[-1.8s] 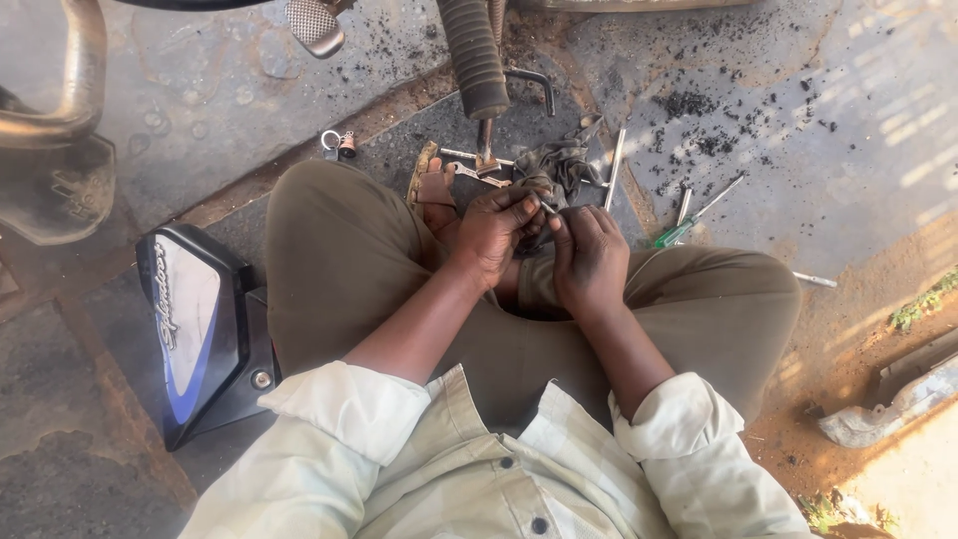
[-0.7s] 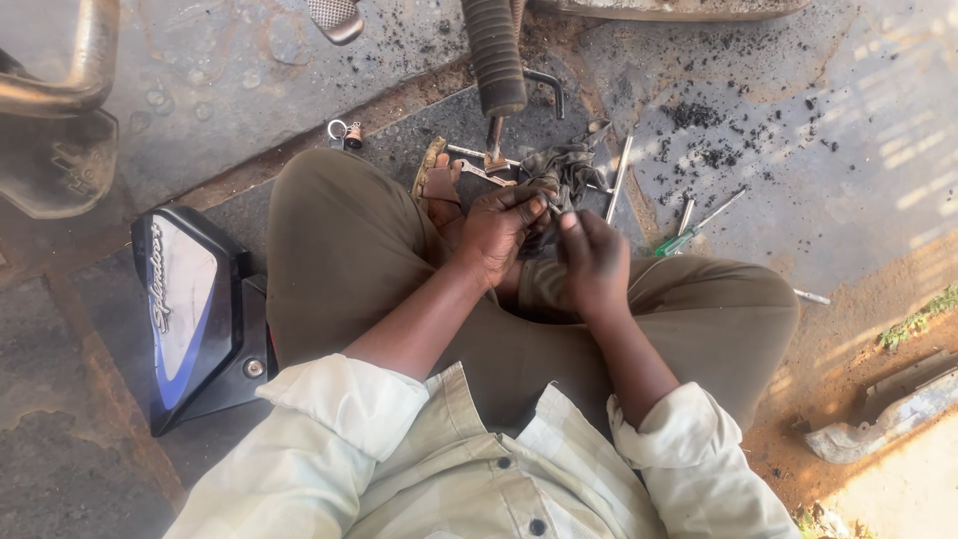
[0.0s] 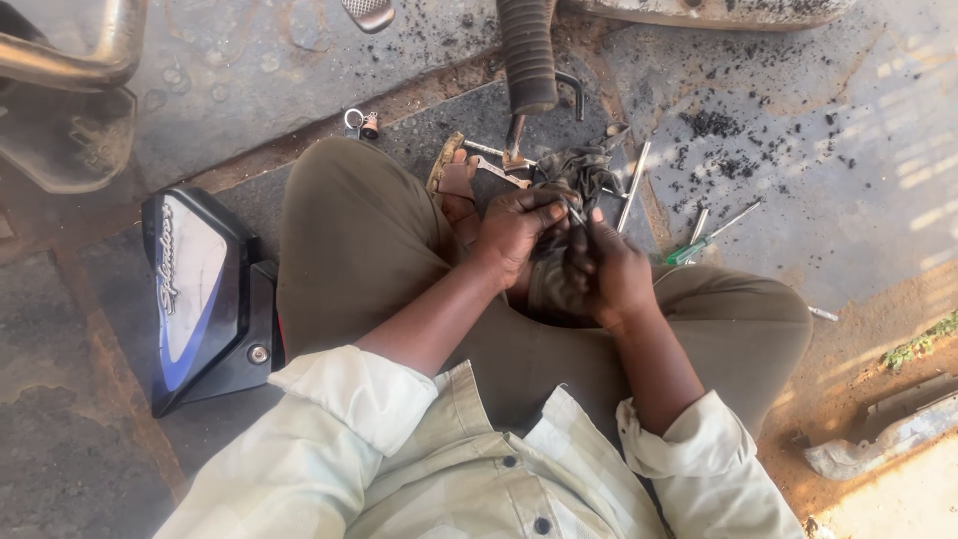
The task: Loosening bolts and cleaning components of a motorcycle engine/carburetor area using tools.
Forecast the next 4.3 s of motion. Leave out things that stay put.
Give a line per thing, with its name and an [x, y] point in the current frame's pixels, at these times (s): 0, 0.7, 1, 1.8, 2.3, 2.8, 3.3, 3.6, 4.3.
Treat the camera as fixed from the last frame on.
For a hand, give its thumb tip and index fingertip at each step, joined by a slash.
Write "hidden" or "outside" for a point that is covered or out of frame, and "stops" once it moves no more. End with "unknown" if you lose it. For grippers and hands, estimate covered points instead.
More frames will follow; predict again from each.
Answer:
right hand: [578, 218]/[581, 227] [590, 225]/[583, 240] [586, 217]/[570, 243] [589, 214]/[578, 256] [590, 219]/[581, 242] [593, 217]/[583, 237] [596, 213]/[582, 246] [600, 212]/[581, 239] [594, 215]/[583, 234]

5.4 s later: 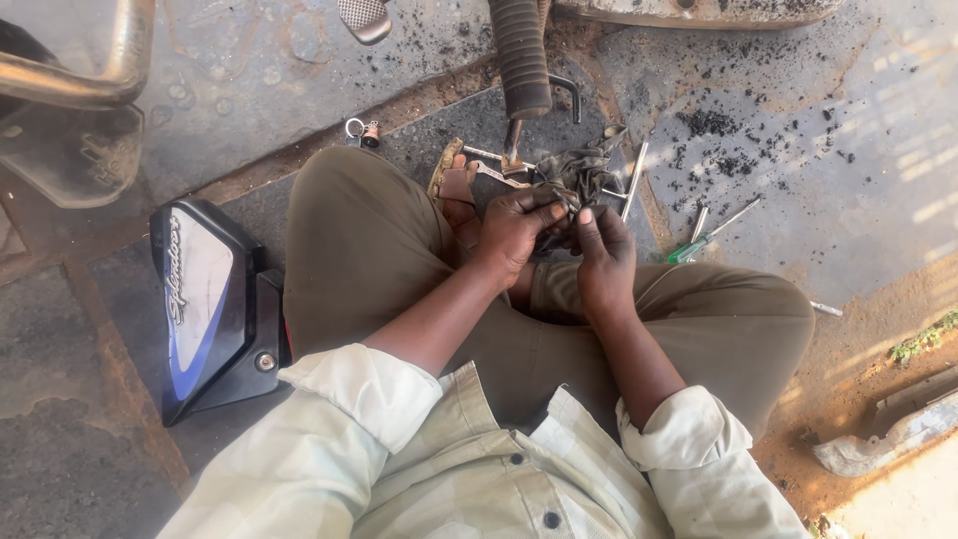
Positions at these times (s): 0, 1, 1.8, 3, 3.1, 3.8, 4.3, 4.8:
small threaded metal bolt: [573, 210] [572, 215] [588, 219] [613, 228] [614, 227] [665, 349] [707, 425] [728, 442]
left hand: [563, 207]/[569, 201] [564, 213]/[569, 202] [577, 217]/[583, 208] [596, 232]/[600, 226] [596, 231]/[598, 228] [566, 225]/[562, 220] stops
right hand: [594, 207]/[576, 232] [593, 214]/[572, 236] [609, 212]/[589, 236] [645, 209]/[636, 217] [648, 209]/[640, 216] [713, 360]/[722, 354] [741, 451]/[770, 436] [747, 436]/[785, 452]

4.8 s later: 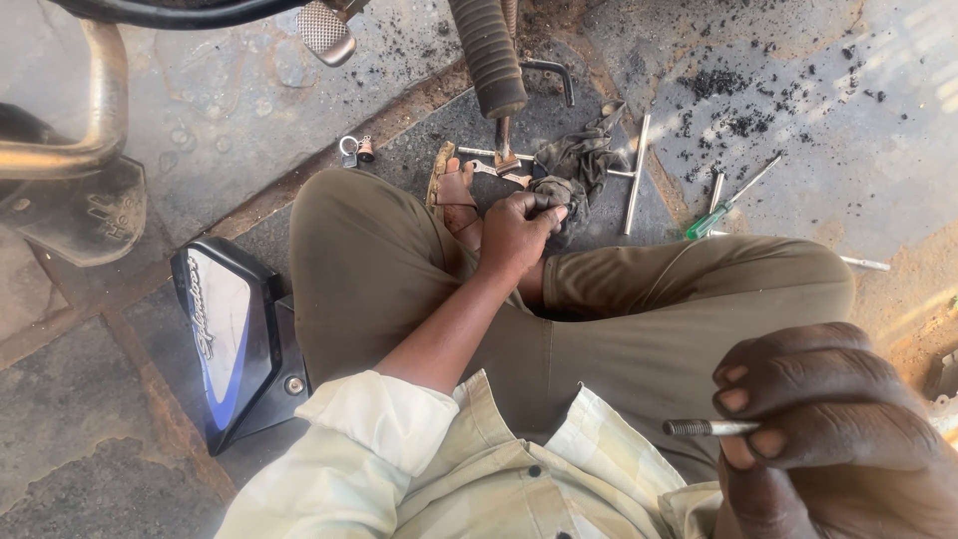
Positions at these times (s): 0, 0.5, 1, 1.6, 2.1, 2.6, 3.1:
small threaded metal bolt: [713, 428] [719, 444] [730, 470] [678, 372] [682, 367] [677, 407] [656, 434]
right hand: [731, 420]/[772, 434] [718, 439]/[777, 460] [717, 451]/[781, 471] [690, 430]/[713, 416] [677, 405]/[699, 377] [656, 435]/[688, 400] [619, 479]/[692, 462]

